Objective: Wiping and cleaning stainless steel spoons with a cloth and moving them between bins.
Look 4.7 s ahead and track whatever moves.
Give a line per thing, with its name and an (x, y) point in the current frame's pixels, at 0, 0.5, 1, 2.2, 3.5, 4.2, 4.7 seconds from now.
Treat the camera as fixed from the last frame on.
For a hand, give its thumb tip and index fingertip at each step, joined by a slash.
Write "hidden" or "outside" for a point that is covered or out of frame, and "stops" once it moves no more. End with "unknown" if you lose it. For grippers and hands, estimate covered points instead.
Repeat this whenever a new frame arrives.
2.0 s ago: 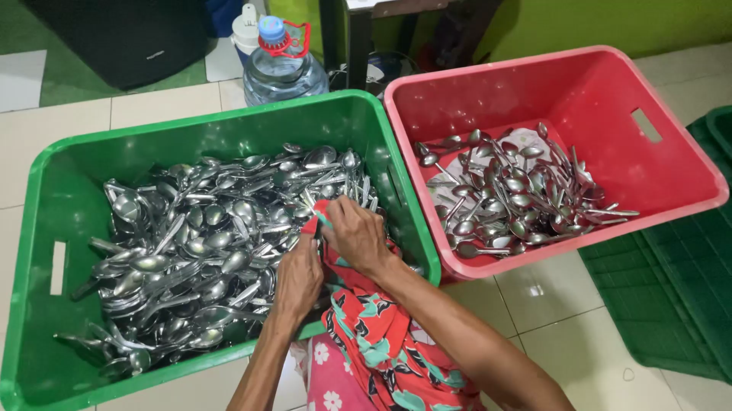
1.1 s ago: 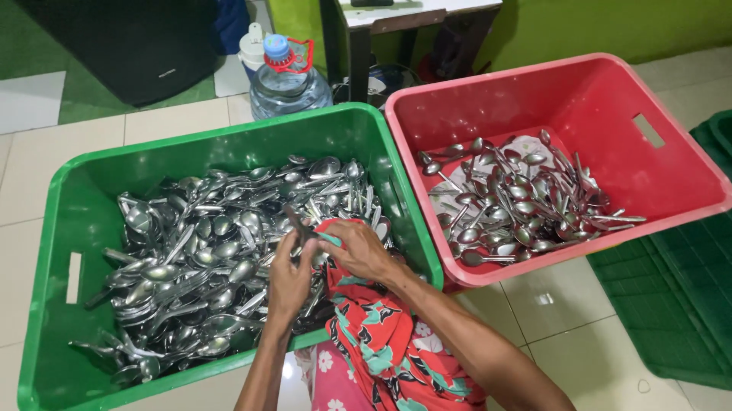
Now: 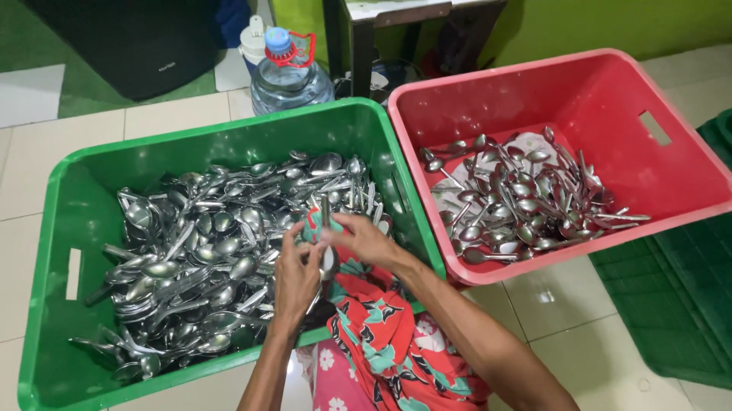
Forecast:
red floral cloth: (381, 325) (378, 323) (381, 324) (377, 321) (371, 312) (375, 330) (376, 319)
stainless steel spoon: (327, 237) (342, 219) (338, 226) (274, 244) hidden hidden hidden
stainless steel spoon: hidden hidden hidden hidden hidden (245, 241) (315, 223)
left hand: (321, 245)/(302, 225) (333, 260)/(331, 274) (342, 250)/(341, 242) (262, 248)/(263, 242) (178, 214)/(175, 215) (259, 271)/(246, 268) (296, 250)/(307, 266)
right hand: (323, 239)/(319, 227) (331, 216)/(337, 223) (338, 218)/(352, 234) (343, 242)/(342, 237) (341, 248)/(343, 247) (336, 250)/(334, 244) (344, 213)/(350, 197)

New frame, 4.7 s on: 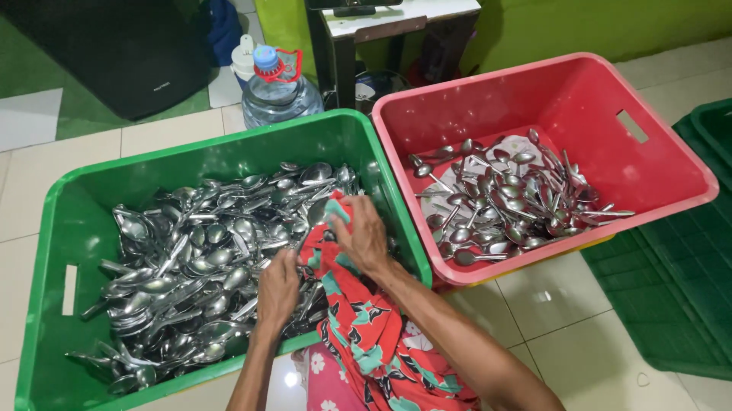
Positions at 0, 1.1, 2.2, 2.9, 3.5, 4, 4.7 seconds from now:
stainless steel spoon: (308, 228) (311, 240) (298, 241) (316, 232) (301, 225) (334, 235) (319, 267)
left hand: (289, 254)/(300, 270) (303, 255)/(308, 270) (291, 253)/(300, 260) (297, 256)/(304, 265) (290, 254)/(292, 254) (327, 272)/(305, 228) (286, 226)/(305, 214)
right hand: (335, 218)/(340, 202) (329, 225)/(331, 222) (314, 229)/(307, 222) (356, 201)/(350, 196) (354, 208)/(346, 202) (337, 220)/(337, 218) (309, 256)/(309, 256)

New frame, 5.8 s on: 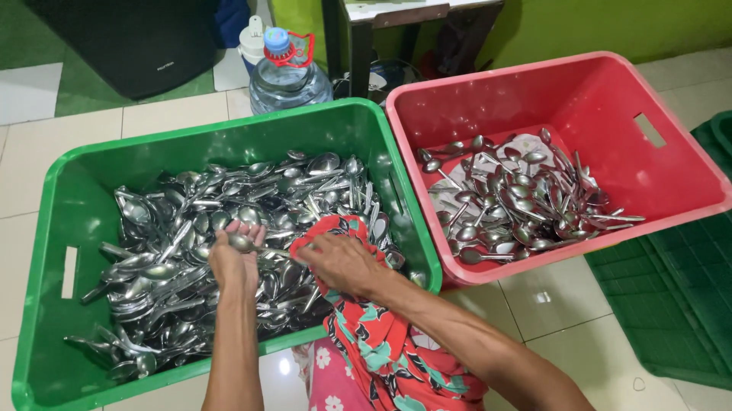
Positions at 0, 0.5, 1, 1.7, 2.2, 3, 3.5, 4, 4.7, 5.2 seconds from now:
stainless steel spoon: (261, 250) (289, 232) (277, 234) (308, 232) (293, 235) (302, 244) (315, 254) (285, 240) (277, 219) (295, 205)
left hand: (214, 232)/(233, 224) (261, 224)/(261, 235) (239, 225)/(244, 230) (299, 229)/(321, 248) (271, 219)/(268, 206) (265, 213)/(270, 225) (286, 211)/(289, 225) (263, 216)/(269, 226) (251, 209)/(289, 216) (314, 221)/(327, 220)
right hand: (316, 261)/(301, 255) (304, 227)/(305, 205) (342, 226)/(333, 205) (319, 220)/(307, 207) (327, 218)/(324, 210) (341, 216)/(342, 219) (318, 225)/(316, 228) (302, 254)/(300, 260) (300, 247)/(299, 243) (319, 228)/(318, 230)

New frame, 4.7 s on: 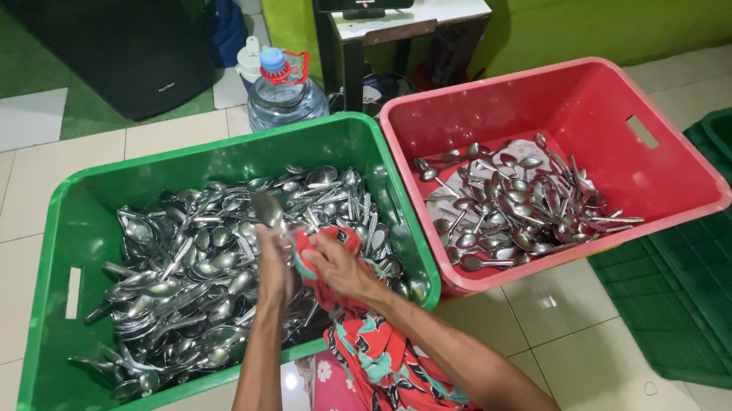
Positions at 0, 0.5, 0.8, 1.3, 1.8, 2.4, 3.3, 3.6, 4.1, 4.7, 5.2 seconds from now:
stainless steel spoon: (278, 226) (295, 211) (254, 217) (312, 247) (307, 251) (428, 144) hidden hidden hidden hidden hidden
stainless steel spoon: hidden hidden hidden hidden hidden hidden hidden (229, 225) (232, 258) (246, 236) (313, 229)
left hand: (252, 216)/(290, 223) (314, 227)/(328, 225) (256, 218)/(277, 220) (304, 258)/(319, 273) (297, 267)/(303, 273) (335, 176)/(336, 150) (242, 230)/(233, 229) (214, 221)/(213, 225) (234, 272)/(226, 260) (241, 265)/(239, 268) (298, 253)/(308, 262)
right hand: (301, 253)/(300, 249) (319, 234)/(318, 236) (315, 257)/(316, 261) (321, 229)/(321, 227) (325, 222)/(324, 216) (324, 267)/(333, 258) (332, 264)/(330, 254) (334, 265)/(330, 254) (335, 266)/(329, 254) (334, 253)/(333, 245) (322, 229)/(315, 217)

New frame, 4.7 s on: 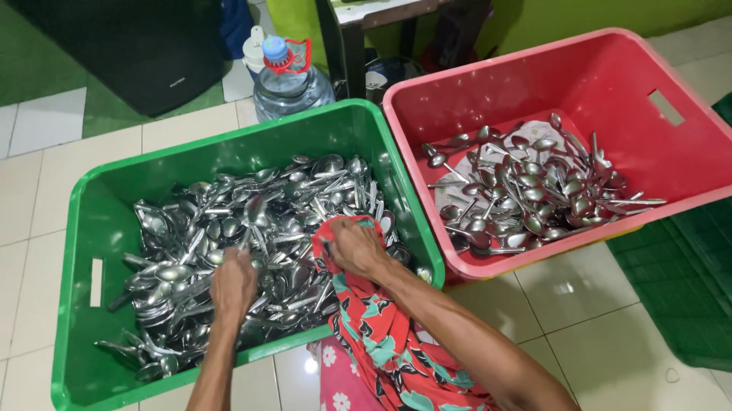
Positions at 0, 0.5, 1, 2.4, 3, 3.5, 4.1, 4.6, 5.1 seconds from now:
red floral cloth: (377, 323) (377, 318) (373, 315) (373, 314) (374, 310) (374, 317) (370, 308) (373, 306) (378, 317)
stainless steel spoon: (250, 228) (314, 220) (313, 229) (317, 230) (302, 221) (284, 221) (299, 208) (303, 218) (347, 230)
left hand: (246, 256)/(244, 259) (299, 243)/(309, 253) (302, 247)/(312, 258) (302, 252)/(311, 266) (291, 251)/(303, 244) (281, 244)/(280, 222) (295, 245)/(295, 229) (289, 246)/(295, 237) (364, 290)/(336, 230)
right hand: (336, 244)/(335, 236) (322, 220)/(315, 208) (334, 207)/(332, 204) (339, 201)/(333, 193) (352, 195)/(345, 193) (313, 225)/(319, 214) (337, 200)/(321, 200) (359, 187)/(353, 195) (340, 203)/(340, 196)

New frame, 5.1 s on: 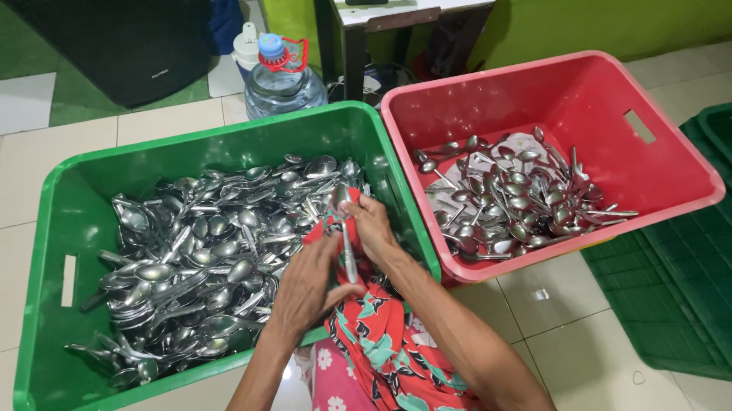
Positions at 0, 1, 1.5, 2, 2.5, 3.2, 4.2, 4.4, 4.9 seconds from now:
stainless steel spoon: (345, 232) (350, 240) (308, 244) (291, 247) (286, 250) (285, 235) hidden hidden hidden
left hand: (367, 292)/(341, 230) (308, 245)/(305, 228) (262, 232)/(263, 230) (271, 231)/(268, 231) (257, 233)/(255, 233) (248, 244)/(242, 238) (409, 210)/(399, 184) (361, 217)/(364, 205) (241, 278)/(233, 261)
right hand: (340, 204)/(340, 197) (329, 217)/(326, 202) (333, 208)/(322, 218) (320, 226)/(313, 237) (298, 261)/(313, 272) (335, 222)/(334, 228) (323, 250)/(325, 253) (331, 240)/(328, 245) (320, 243)/(330, 253)

